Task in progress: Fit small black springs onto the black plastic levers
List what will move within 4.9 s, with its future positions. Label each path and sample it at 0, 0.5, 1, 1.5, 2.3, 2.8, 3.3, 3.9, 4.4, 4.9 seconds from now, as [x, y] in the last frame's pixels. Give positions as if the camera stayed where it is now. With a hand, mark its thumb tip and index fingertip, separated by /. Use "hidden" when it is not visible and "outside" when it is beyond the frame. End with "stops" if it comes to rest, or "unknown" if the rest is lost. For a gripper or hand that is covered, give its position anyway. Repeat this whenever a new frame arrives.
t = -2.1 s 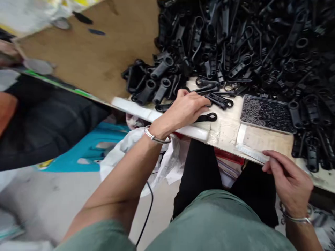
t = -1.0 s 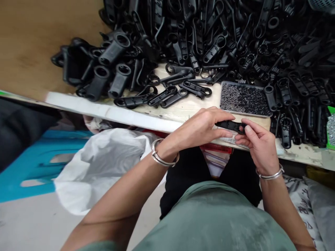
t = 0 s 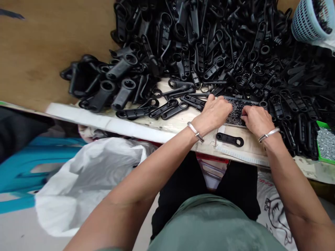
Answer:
left hand: [223, 111]/[224, 118] [223, 110]/[224, 117] [225, 106]/[226, 113] [233, 114]/[233, 110] [242, 134]/[239, 130] [236, 134]/[240, 134] [234, 135]/[239, 137] [223, 142]/[226, 140] [228, 145]/[231, 142] [228, 145]/[231, 143]
right hand: [243, 117]/[242, 116] [249, 115]/[246, 113] [249, 123]/[247, 121] [246, 122]/[244, 116] [239, 134]/[242, 130] [240, 135]/[242, 130] [238, 136]/[237, 135] [249, 142]/[247, 143] [244, 143]/[242, 145] [239, 145]/[238, 147]

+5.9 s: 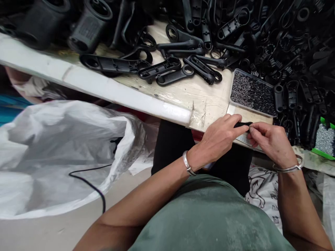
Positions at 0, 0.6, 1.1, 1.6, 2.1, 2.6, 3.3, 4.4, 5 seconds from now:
black plastic lever with ring end: [240, 125] [241, 125] [242, 125] [252, 128] [256, 129] [252, 133] [296, 98] hidden hidden
left hand: [236, 129]/[245, 129] [235, 130]/[244, 131] [238, 128]/[246, 121] [246, 134]/[251, 130] [248, 142]/[255, 138] [248, 139]/[257, 134] [204, 81]/[203, 82] [239, 98]/[233, 104] [234, 109]/[229, 115]
right hand: [251, 130]/[247, 134] [250, 128]/[248, 134] [250, 130]/[247, 132] [258, 133]/[265, 120] [256, 131]/[259, 124] [260, 130]/[260, 122] [301, 93]/[298, 83] [289, 103]/[285, 104] [290, 104]/[286, 105]

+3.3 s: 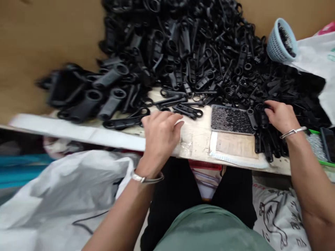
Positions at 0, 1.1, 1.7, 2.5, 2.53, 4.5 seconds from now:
clear tray of small springs: [233, 119] [231, 119] [222, 122] [215, 124] stops
left hand: [181, 120]/[182, 121] [213, 125]/[211, 130] [212, 134]/[209, 140] [185, 123]/[187, 127] [181, 121]/[183, 126] unknown
right hand: [265, 110]/[262, 103] [257, 119]/[256, 121] [258, 121]/[257, 121] [252, 127]/[252, 128] [252, 126]/[252, 128] [239, 106]/[237, 102]

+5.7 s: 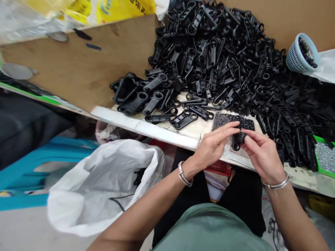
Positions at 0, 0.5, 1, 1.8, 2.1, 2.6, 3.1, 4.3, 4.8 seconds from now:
black plastic lever with ring end: [236, 139] [231, 146] [240, 146] [235, 147] [238, 149] [237, 150] [238, 151] [235, 156] [226, 148]
small round ribbed black piece: [242, 137] [238, 149] [248, 143] [241, 147] [243, 151] [243, 149] [246, 148] hidden hidden
left hand: [229, 136]/[241, 131] [244, 157]/[241, 133] [242, 155]/[244, 137] [242, 151]/[244, 141] [240, 155]/[244, 141] [241, 157]/[245, 140] [243, 157]/[246, 141] [235, 160]/[243, 152] [231, 141]/[234, 139]
right hand: [243, 137]/[241, 131] [242, 150]/[239, 144] [253, 143]/[249, 137] [244, 152]/[240, 144] [244, 156]/[240, 146] [245, 154]/[240, 143] [246, 153]/[245, 144] [246, 158]/[241, 152] [239, 129]/[236, 129]

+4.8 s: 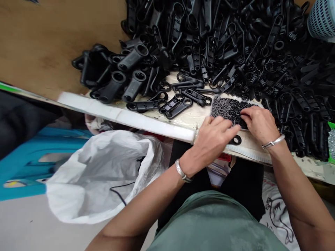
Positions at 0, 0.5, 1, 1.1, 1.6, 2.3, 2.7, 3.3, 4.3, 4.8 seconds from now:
left hand: [233, 131]/[237, 129] [227, 110]/[227, 118] [228, 112]/[226, 120] [226, 111]/[227, 119] [223, 112]/[226, 116] [228, 110]/[232, 113] [242, 125]/[241, 114] [241, 127]/[243, 116] [232, 124]/[235, 119] [236, 126]/[236, 119]
right hand: [243, 116]/[239, 116] [241, 115]/[239, 116] [236, 116]/[236, 119] [239, 116]/[236, 118] [242, 119]/[244, 119] [248, 126]/[249, 124] [245, 127]/[247, 123] [248, 126]/[248, 123] [250, 121]/[248, 122] [252, 118]/[252, 119]

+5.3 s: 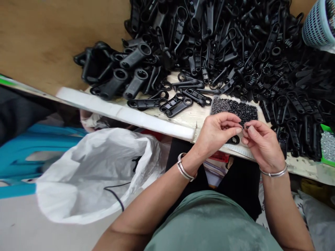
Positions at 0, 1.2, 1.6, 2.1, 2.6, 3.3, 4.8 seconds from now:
left hand: [243, 131]/[241, 122] [244, 134]/[243, 126] [242, 135]/[243, 126] [240, 135]/[245, 131] [224, 141]/[229, 135] [226, 145]/[230, 145] [229, 145]/[243, 130]
right hand: [247, 128]/[247, 125] [247, 135]/[249, 129] [245, 136]/[249, 132] [243, 137]/[242, 135] [246, 138]/[246, 137] [243, 145]/[242, 145] [242, 146]/[241, 146]

